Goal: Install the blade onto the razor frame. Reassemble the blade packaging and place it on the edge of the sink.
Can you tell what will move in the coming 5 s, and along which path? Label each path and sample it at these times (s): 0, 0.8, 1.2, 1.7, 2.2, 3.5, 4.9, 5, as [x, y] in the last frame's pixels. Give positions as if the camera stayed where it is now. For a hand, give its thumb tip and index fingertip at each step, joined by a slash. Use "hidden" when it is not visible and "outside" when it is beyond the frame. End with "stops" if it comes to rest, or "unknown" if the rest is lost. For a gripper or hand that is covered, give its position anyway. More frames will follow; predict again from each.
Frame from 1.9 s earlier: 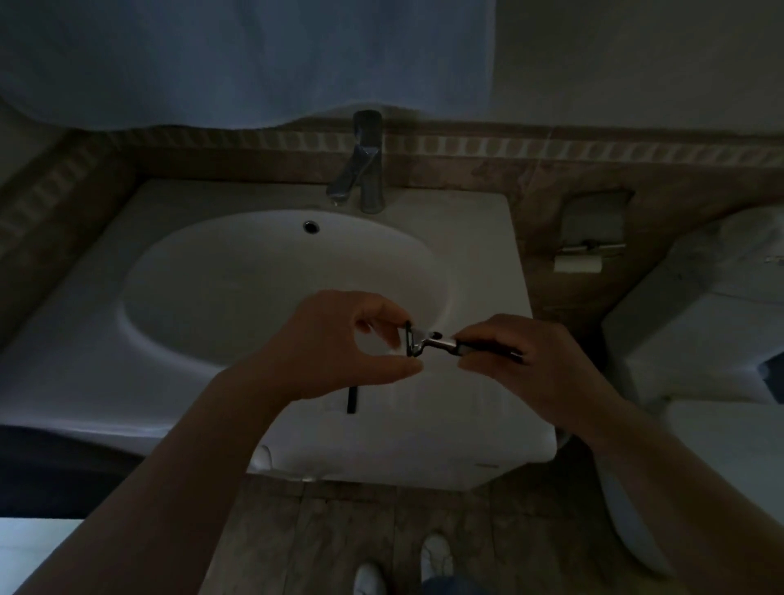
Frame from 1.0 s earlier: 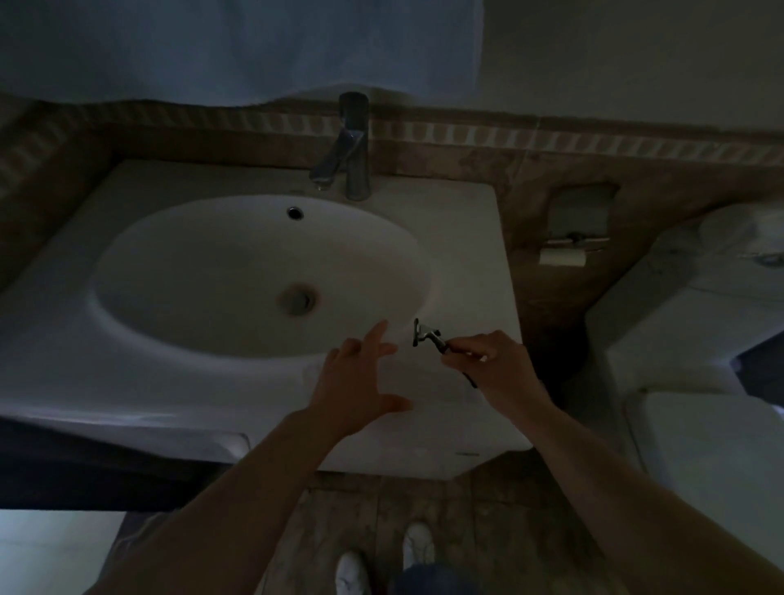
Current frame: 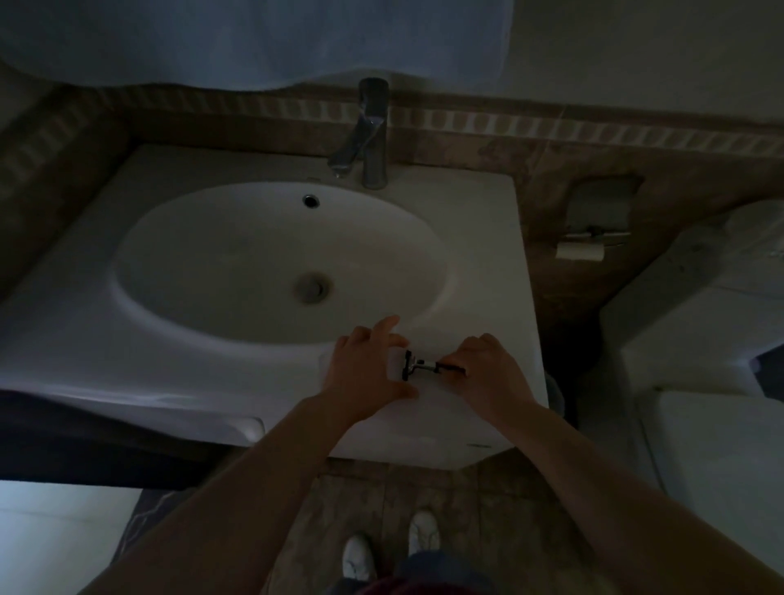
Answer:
small black blade cartridge: [347, 374] [347, 374] [345, 372] [345, 359] [366, 333] [377, 311] [407, 323] [410, 321]
left hand: [420, 388]/[396, 308] [259, 336]/[261, 338] [258, 345]/[262, 352] [301, 348]/[280, 354] [317, 351]/[309, 365] [371, 308]/[384, 305] [412, 334]/[422, 310] [412, 336]/[413, 304]
right hand: [441, 360]/[435, 356] [374, 370]/[379, 354] [334, 388]/[348, 348] [335, 371]/[353, 340] [356, 353]/[370, 327] [366, 334]/[381, 299] [408, 312]/[403, 312] [415, 308]/[410, 308]

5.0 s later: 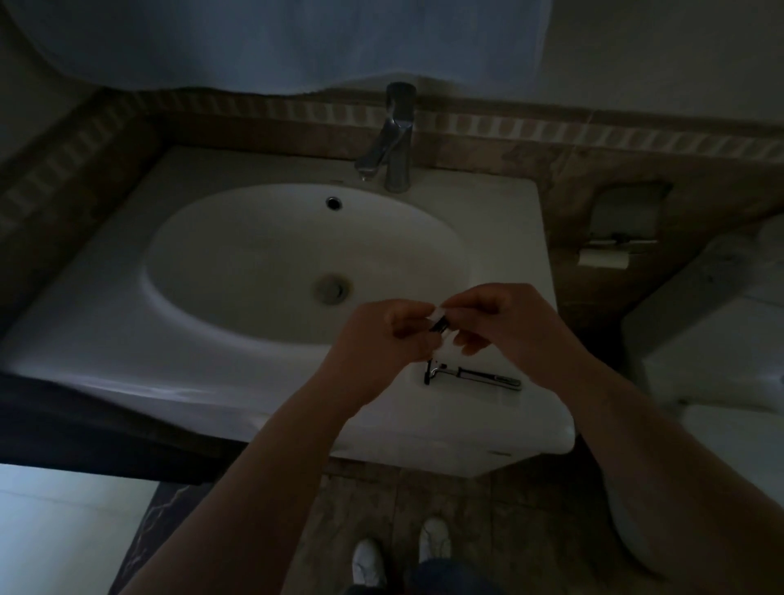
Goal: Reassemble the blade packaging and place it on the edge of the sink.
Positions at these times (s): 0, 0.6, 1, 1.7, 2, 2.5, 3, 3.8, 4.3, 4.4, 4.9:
left hand: [440, 339]/[441, 307] [434, 331]/[432, 308] [440, 331]/[432, 305] [433, 306]/[428, 290] [433, 305]/[437, 292] [436, 307]/[441, 289] [441, 309]/[441, 290] [432, 311]/[436, 298] [432, 312]/[437, 302] [433, 313]/[437, 304] [432, 321]/[435, 308]
right hand: [443, 312]/[439, 311] [449, 316]/[449, 319] [442, 321]/[437, 312] [430, 319]/[440, 316] [431, 313]/[445, 314] [438, 312]/[443, 319] [442, 312]/[446, 323] [449, 332]/[450, 324] [448, 337]/[447, 332] stops

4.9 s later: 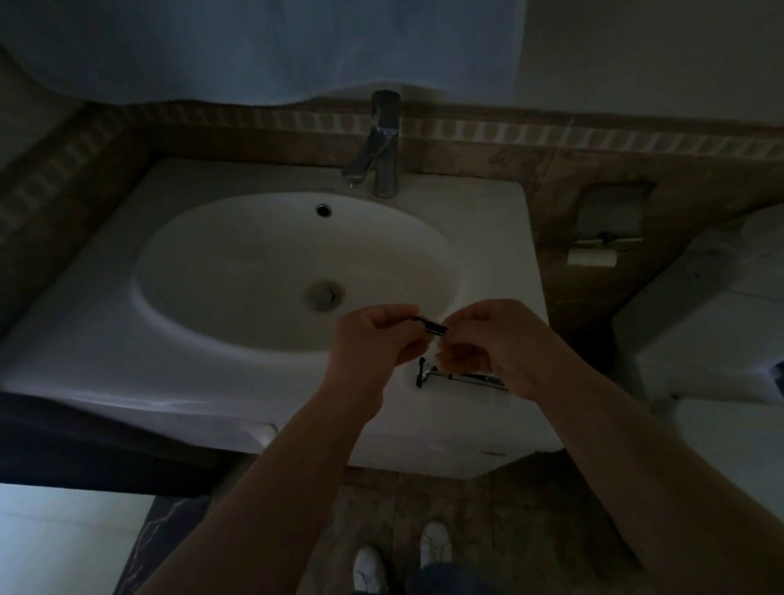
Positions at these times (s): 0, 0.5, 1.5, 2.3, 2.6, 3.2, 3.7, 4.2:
small black blade cartridge: [432, 326] [432, 325] [423, 314] [402, 341] [414, 354] [411, 369] stops
clear plastic razor case: [448, 380] [448, 380] [448, 380] [448, 380] [448, 380] [448, 380] [448, 380] [464, 364]
left hand: [420, 324]/[423, 311] [423, 311]/[422, 304] [423, 315]/[417, 283] [420, 359]/[407, 328] [424, 380]/[419, 338] [422, 396]/[416, 352] [412, 387]/[404, 345] [417, 386]/[411, 339]
right hand: [439, 336]/[439, 335] [434, 327]/[437, 330] [434, 317]/[427, 317] [535, 349]/[543, 357] [536, 353]/[538, 379] [530, 354]/[526, 360] [531, 354]/[521, 352] [533, 340]/[519, 329]

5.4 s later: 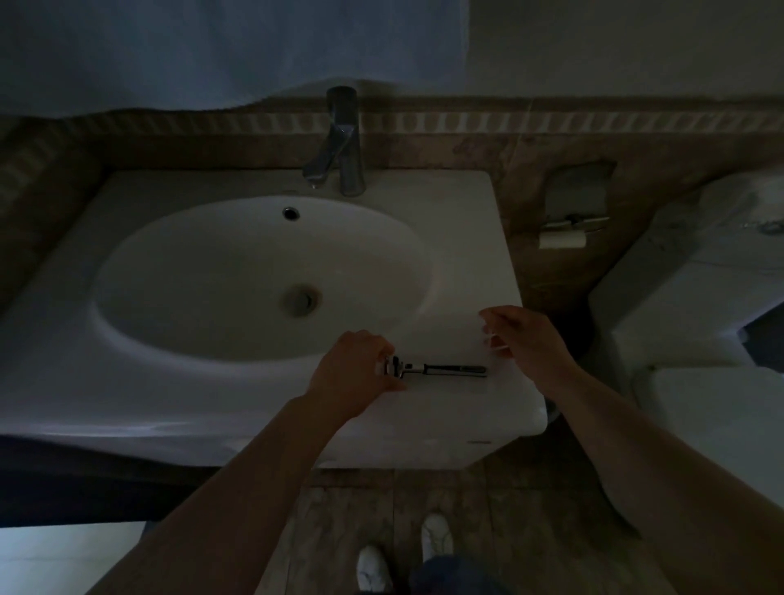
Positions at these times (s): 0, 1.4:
clear plastic razor case: [435, 357] [434, 374]
left hand: [408, 382]/[390, 348] [394, 402]/[379, 341]
right hand: [486, 313]/[475, 316] [481, 382]/[471, 360]

